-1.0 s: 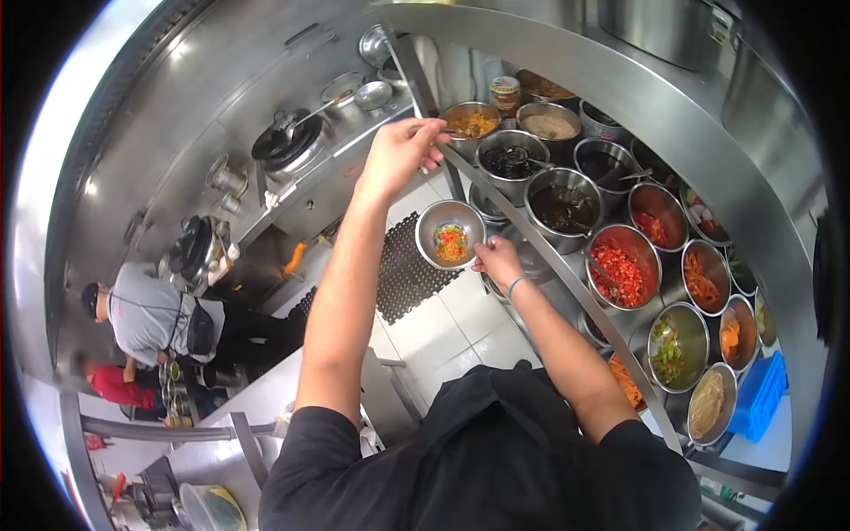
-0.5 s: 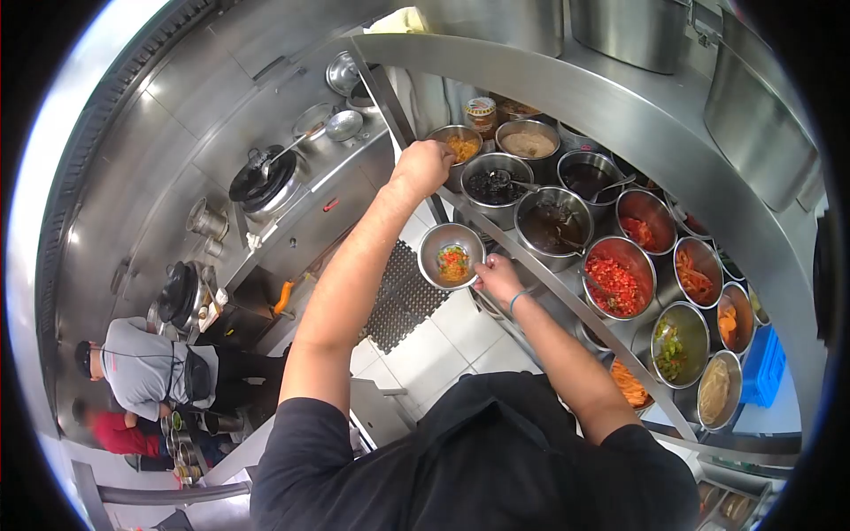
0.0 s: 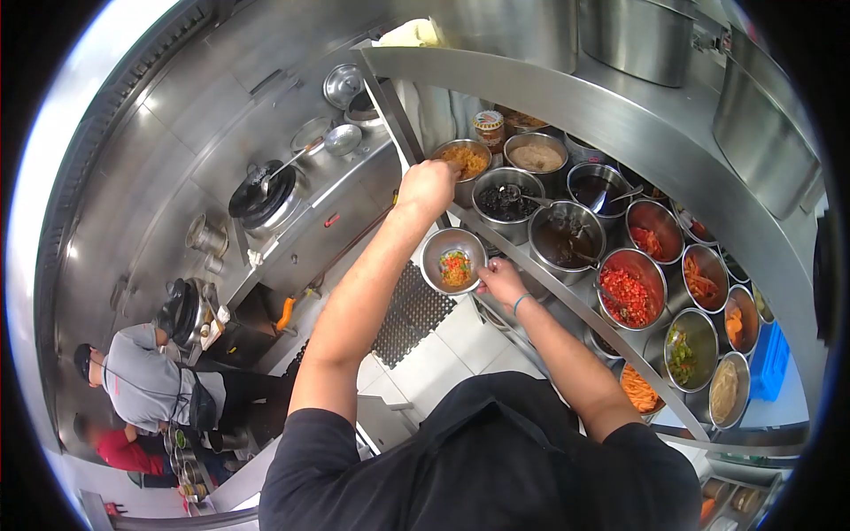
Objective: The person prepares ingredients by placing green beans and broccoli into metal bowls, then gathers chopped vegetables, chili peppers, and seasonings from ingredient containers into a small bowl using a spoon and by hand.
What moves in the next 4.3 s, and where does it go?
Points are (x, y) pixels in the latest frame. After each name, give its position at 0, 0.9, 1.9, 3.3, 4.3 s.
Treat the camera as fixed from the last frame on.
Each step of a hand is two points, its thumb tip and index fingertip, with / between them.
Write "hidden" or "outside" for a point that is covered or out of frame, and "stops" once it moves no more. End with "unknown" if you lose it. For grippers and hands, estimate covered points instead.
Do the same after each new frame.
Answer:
small steel mixing bowl: (453, 260) (447, 257) (451, 272) (459, 277) (469, 269)
small metal spoon: (460, 166) (428, 228) (462, 160) hidden (516, 150)
left hand: (455, 176)/(452, 175) (425, 252)/(424, 237) (451, 161)/(447, 157) (501, 151)/(504, 146) (502, 166)/(508, 158)

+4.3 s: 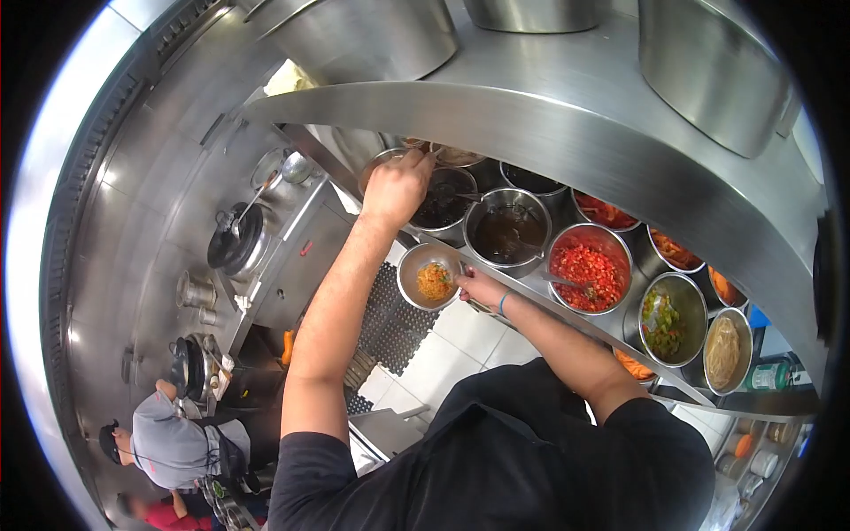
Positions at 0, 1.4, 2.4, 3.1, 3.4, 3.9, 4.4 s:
small steel mixing bowl: (430, 275) (430, 269) (402, 267) (405, 281) (410, 280) (431, 279) (429, 281)
small metal spoon: (436, 150) (431, 152) (359, 263) (375, 294) (363, 191) (374, 175) hidden
left hand: (425, 171)/(430, 160) (416, 176)/(424, 159) (347, 301)/(347, 286) (359, 309)/(361, 306) (342, 224)/(338, 215) (356, 185)/(352, 179) (375, 200)/(372, 191)
right hand: (452, 278)/(456, 280) (454, 270)/(454, 275) (428, 269)/(438, 273) (430, 281)/(438, 286) (436, 280)/(443, 285) (456, 281)/(462, 285) (453, 284)/(453, 287)

